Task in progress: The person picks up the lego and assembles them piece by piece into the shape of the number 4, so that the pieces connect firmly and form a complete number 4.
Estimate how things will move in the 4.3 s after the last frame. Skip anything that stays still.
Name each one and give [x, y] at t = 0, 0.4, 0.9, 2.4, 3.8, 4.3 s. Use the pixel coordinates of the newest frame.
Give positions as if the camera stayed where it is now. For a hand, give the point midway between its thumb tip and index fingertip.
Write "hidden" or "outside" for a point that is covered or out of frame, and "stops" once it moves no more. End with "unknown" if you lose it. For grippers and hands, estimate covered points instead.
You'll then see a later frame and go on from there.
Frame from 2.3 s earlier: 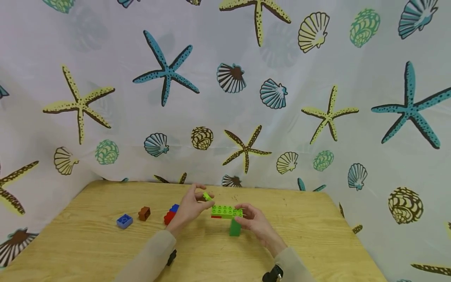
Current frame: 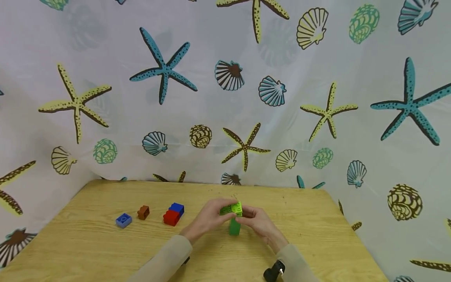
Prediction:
left hand: [225, 201] [226, 203] [225, 204] [224, 202] [192, 193] [181, 195]

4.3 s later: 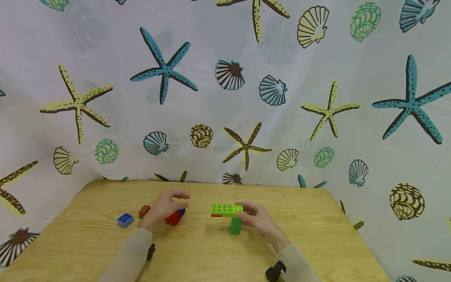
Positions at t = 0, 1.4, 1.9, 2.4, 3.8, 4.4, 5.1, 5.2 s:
dark blue lego brick: [182, 211] [182, 201] [189, 196] [198, 193] [226, 198] [232, 201] [235, 203] [235, 203]
left hand: [182, 195] [177, 194] [183, 185] [195, 184] [217, 190] [224, 192] stops

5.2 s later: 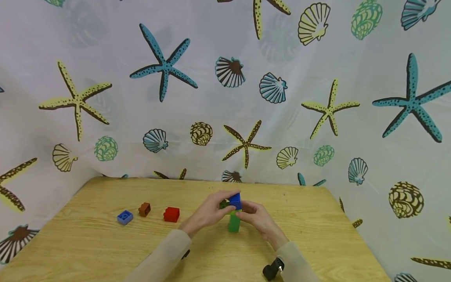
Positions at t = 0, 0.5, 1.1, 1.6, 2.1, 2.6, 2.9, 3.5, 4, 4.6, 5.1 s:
left hand: [225, 193] [226, 192] [227, 193] [227, 194] [226, 193] [225, 190] [222, 190] [207, 189] [193, 187] [177, 195] [171, 204]
right hand: [223, 199] [223, 199] [223, 199] [224, 199] [225, 193] stops

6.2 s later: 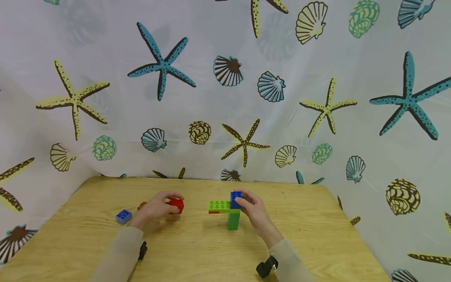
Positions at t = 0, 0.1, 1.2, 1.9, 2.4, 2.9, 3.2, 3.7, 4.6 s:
red lego brick: [176, 206] [179, 205] [199, 197] [210, 195] [213, 199] stops
left hand: [175, 197] [177, 196] [194, 189] [204, 188] [208, 192] [207, 195] stops

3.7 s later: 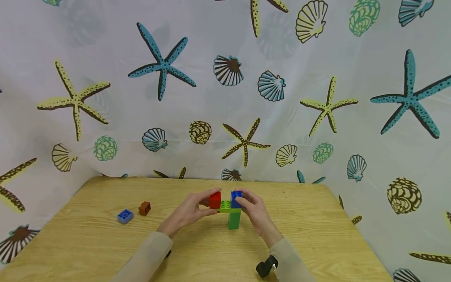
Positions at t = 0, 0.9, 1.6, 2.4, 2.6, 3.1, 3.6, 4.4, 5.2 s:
brown lego brick: [144, 208] [144, 208] [144, 208] [144, 208] [144, 208] [144, 208] [146, 207] [154, 205] [169, 196]
left hand: [209, 194] [208, 195] [205, 190] [179, 191] [170, 193] [153, 192] [146, 198] [153, 196] [167, 189]

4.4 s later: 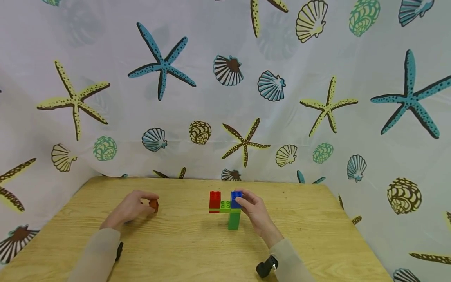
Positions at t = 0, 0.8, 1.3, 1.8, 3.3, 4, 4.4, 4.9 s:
brown lego brick: [154, 205] [169, 196] [178, 190] [185, 184] [214, 185] [230, 188] [234, 191] [235, 192]
left hand: [153, 196] [167, 189] [175, 183] [182, 177] [206, 179] [219, 182] [224, 186] [224, 186]

